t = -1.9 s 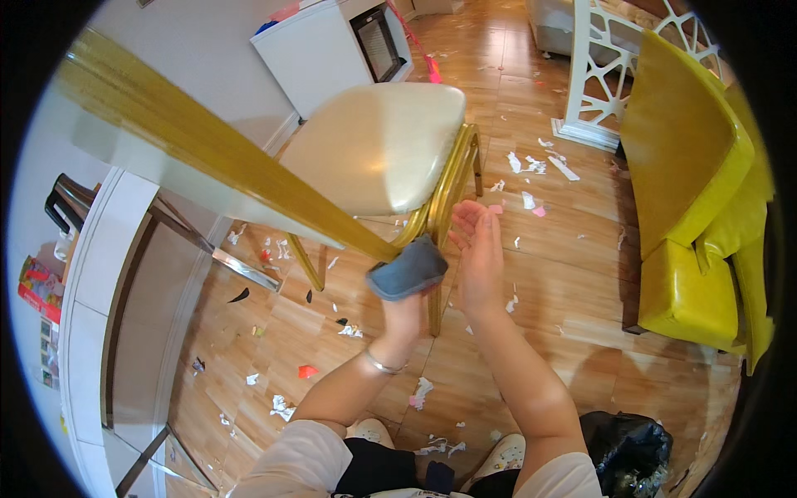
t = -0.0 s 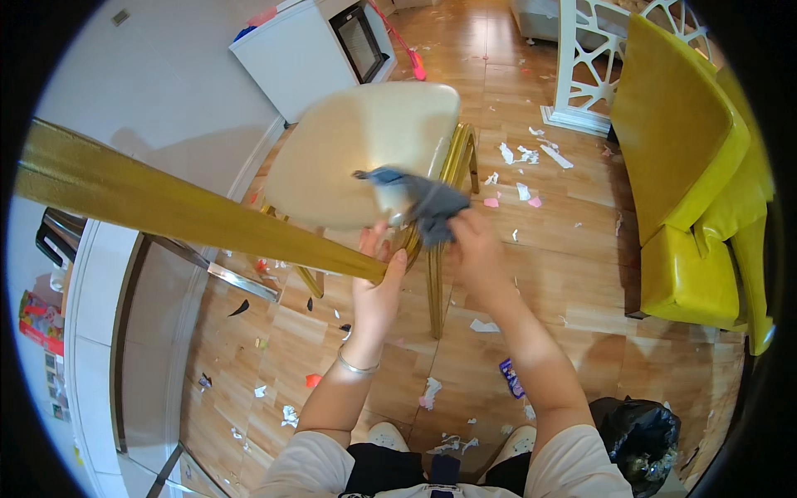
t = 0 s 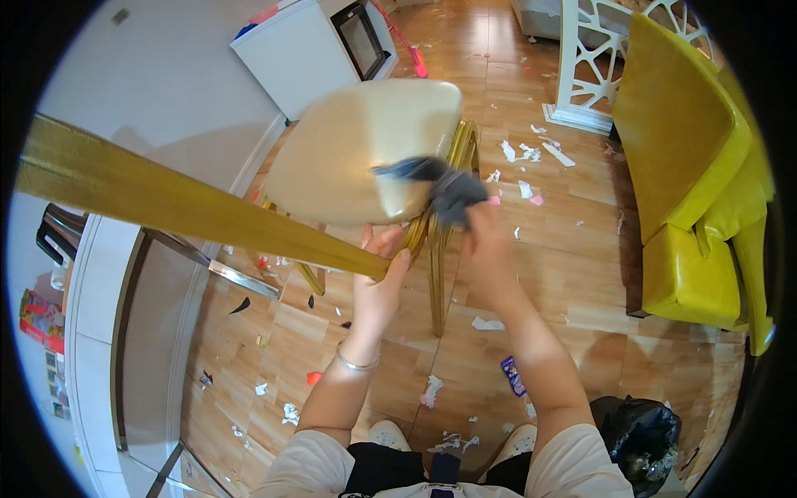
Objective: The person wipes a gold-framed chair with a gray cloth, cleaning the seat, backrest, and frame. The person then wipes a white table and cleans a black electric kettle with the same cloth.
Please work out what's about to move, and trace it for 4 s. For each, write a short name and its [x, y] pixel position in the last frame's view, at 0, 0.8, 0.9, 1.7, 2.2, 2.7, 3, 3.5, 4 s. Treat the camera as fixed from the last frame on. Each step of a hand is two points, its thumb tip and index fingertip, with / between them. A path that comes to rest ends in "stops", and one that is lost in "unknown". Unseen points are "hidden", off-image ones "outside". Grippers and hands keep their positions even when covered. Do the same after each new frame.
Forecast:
gray cloth: [448, 189] [433, 202] [444, 186] [435, 272] [396, 272] [436, 239] [396, 279] [469, 212] [476, 216]
gold-framed chair with cream cushions: [349, 178] [343, 194] [345, 194] [349, 211] [346, 210] [350, 210] [343, 209] [355, 207] [357, 204]
left hand: [406, 256]/[393, 226] [383, 296]/[375, 291] [384, 295]/[376, 290] [334, 307]/[331, 301] [375, 291]/[386, 286] [380, 283]/[393, 282] [392, 285]/[393, 274] [386, 279]/[390, 270] [380, 280]/[386, 272]
right hand: [470, 226]/[468, 212] [435, 208]/[453, 184] [443, 198]/[463, 184] [429, 255]/[437, 248] [403, 279]/[406, 255] [441, 236]/[450, 221] [407, 276]/[411, 258] [473, 206]/[484, 190] [457, 219]/[467, 202]

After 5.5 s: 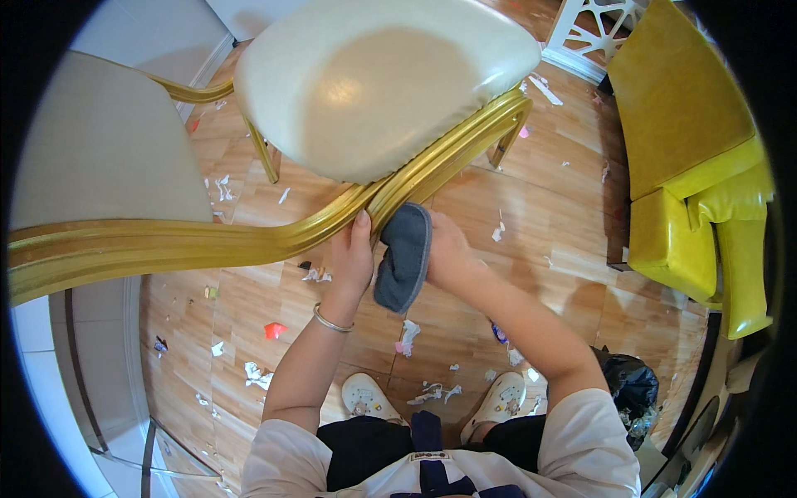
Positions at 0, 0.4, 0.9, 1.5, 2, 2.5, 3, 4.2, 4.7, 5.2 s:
gray cloth: [403, 255] [508, 153] [387, 265] [391, 254] [387, 217] [358, 236] [371, 274] [372, 281] [374, 272] [386, 263]
gold-framed chair with cream cushions: [324, 118] [330, 118] [323, 121] [318, 160] stops
left hand: [361, 211]/[362, 196] [368, 214]/[370, 199] [363, 212]/[370, 195] [376, 285]/[364, 263] [374, 271]/[379, 244] [382, 265]/[370, 241] [387, 298]/[385, 273] [369, 289]/[358, 272] [376, 280]/[366, 264] [382, 267]/[362, 251]
right hand: [402, 247]/[395, 229] [525, 158]/[515, 134] [400, 265]/[387, 231] [389, 256]/[383, 244] [411, 222]/[429, 179] [408, 219]/[419, 206] [415, 234]/[414, 228] [390, 263]/[389, 267] [383, 264]/[382, 264] [391, 287]/[391, 281]

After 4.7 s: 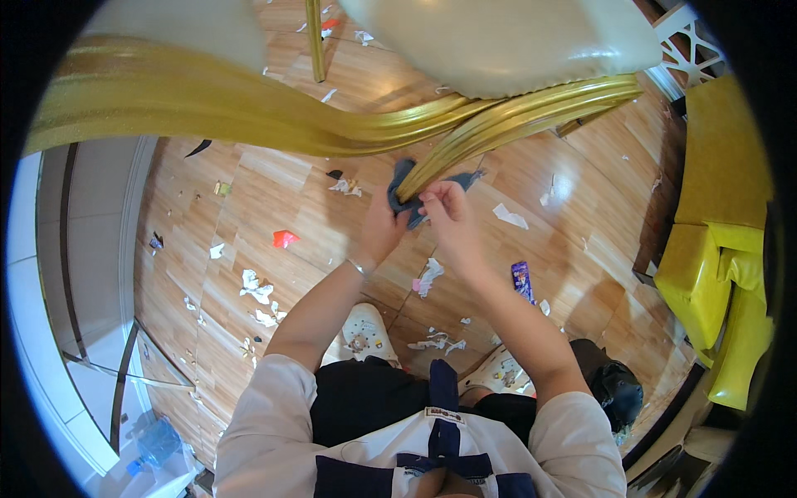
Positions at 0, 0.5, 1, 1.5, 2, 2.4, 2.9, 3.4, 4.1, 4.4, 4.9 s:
gray cloth: [408, 199] [429, 193] [470, 142] [373, 102] [287, 141] [188, 107] [416, 152] [389, 45] [547, 20] [527, 41] [623, 28]
gold-framed chair with cream cushions: [430, 47] [430, 47] [430, 47] [430, 47] outside outside outside outside outside stops
left hand: [408, 209]/[401, 188] [423, 196]/[404, 173] [420, 188]/[410, 168] [269, 173]/[300, 103] [211, 150]/[214, 111] [224, 161]/[262, 99] [380, 171]/[343, 127] [383, 162]/[366, 137] [492, 74]/[454, 14] [457, 38]/outside [498, 74]/[466, 19]
right hand: [427, 193]/[425, 193] [425, 220]/[426, 213] [488, 162]/[496, 157] [381, 152]/[380, 136] [311, 174]/[316, 128] [251, 131]/[192, 64] [482, 160]/[467, 138] [406, 87]/[388, 37] [572, 38]/[589, 25] [534, 68]/[558, 64] [627, 45]/[641, 36]

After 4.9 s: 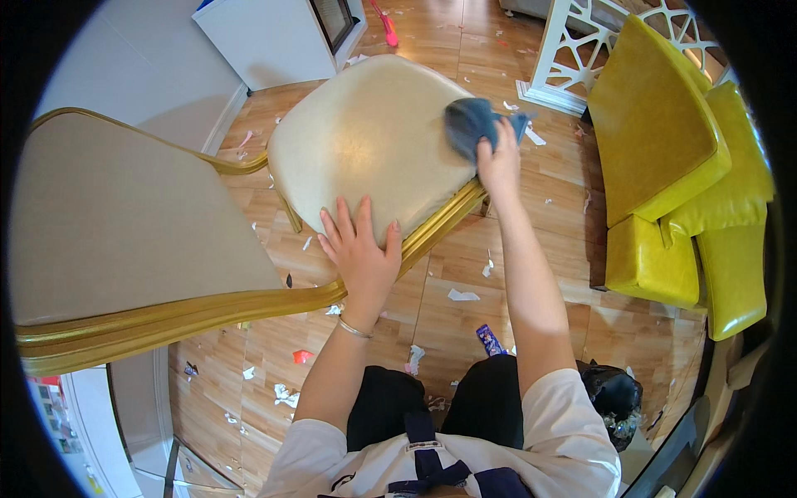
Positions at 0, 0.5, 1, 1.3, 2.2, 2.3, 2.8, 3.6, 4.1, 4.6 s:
gray cloth: [477, 127] [435, 190] [465, 165] [403, 227] [435, 139] [443, 137] [388, 248] [456, 191] [446, 223] [345, 158]
gold-framed chair with cream cushions: [324, 174] [324, 174] [324, 174] [324, 174] [324, 174] [324, 174] [308, 214] [303, 219] stops
left hand: [392, 227]/[365, 200] [387, 229]/[360, 200] [388, 228]/[361, 201] [369, 235]/[356, 203] [393, 229]/[349, 202] [404, 236]/[356, 201] [352, 306]/[318, 262] [435, 249]/[422, 209] [414, 253]/[406, 239] [345, 231]/[311, 206]
right hand: [482, 140]/[494, 122] [440, 231]/[442, 204] [453, 194]/[463, 187] [398, 264]/[404, 250] [430, 152]/[442, 139] [436, 151]/[448, 137] [393, 288]/[378, 249] [458, 202]/[470, 174] [440, 259]/[437, 220] [341, 174]/[332, 142]

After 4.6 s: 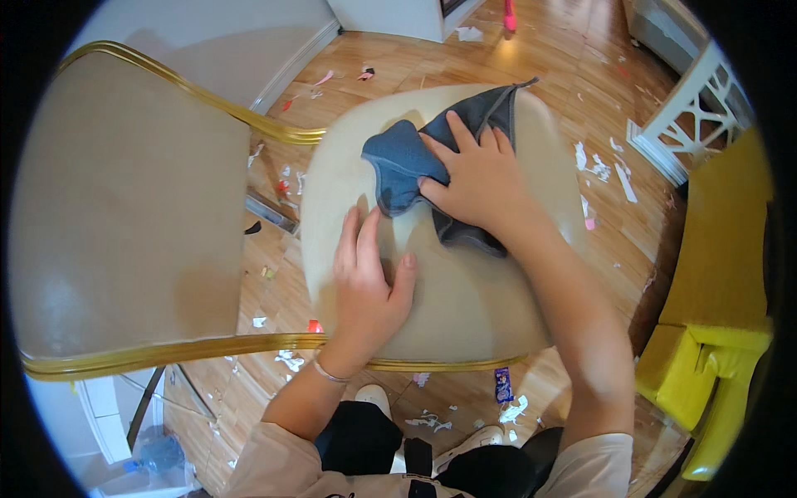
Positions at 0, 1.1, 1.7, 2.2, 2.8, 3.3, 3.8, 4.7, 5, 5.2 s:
gray cloth: [436, 162] hidden [36, 235] hidden hidden [89, 456] [55, 410] [99, 207] [88, 245] [85, 264]
gold-framed chair with cream cushions: [342, 230] [342, 230] [342, 230] [358, 384] [154, 441] [113, 406] [92, 403] stops
right hand: [425, 181]/[425, 136] [51, 381]/[31, 298] [29, 284]/[40, 212] unknown

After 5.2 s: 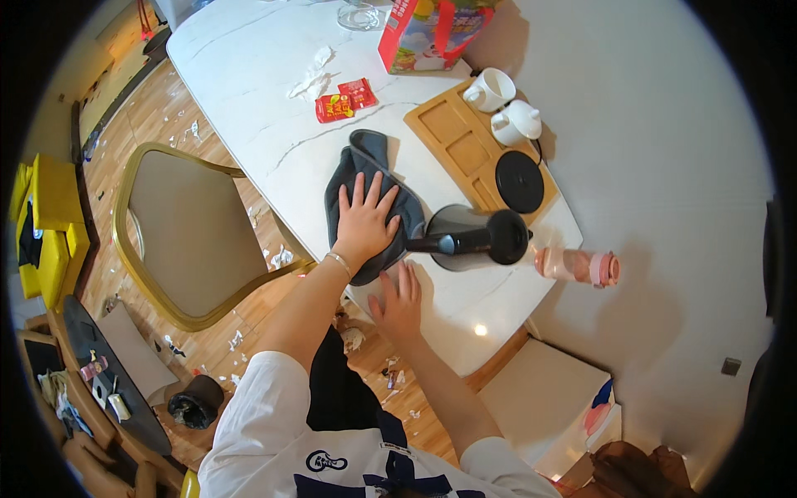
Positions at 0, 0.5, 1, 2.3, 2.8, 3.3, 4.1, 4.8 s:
gray cloth: [371, 205] [405, 180] [321, 203] [336, 228] [402, 303] [352, 238] [336, 229] [416, 338]
left hand: [397, 217]/[395, 187] [425, 190]/[421, 163] [343, 213]/[329, 184] [329, 227]/[313, 218] [401, 292]/[386, 280] [352, 239]/[322, 228] [334, 230]/[327, 224] [443, 342]/[431, 329]
right hand: [375, 295]/[386, 272] [380, 301]/[391, 277] [385, 302]/[395, 275] [379, 285]/[374, 265] [382, 278]/[378, 258] [379, 285]/[379, 259] [376, 294]/[376, 264] [383, 281]/[380, 259]

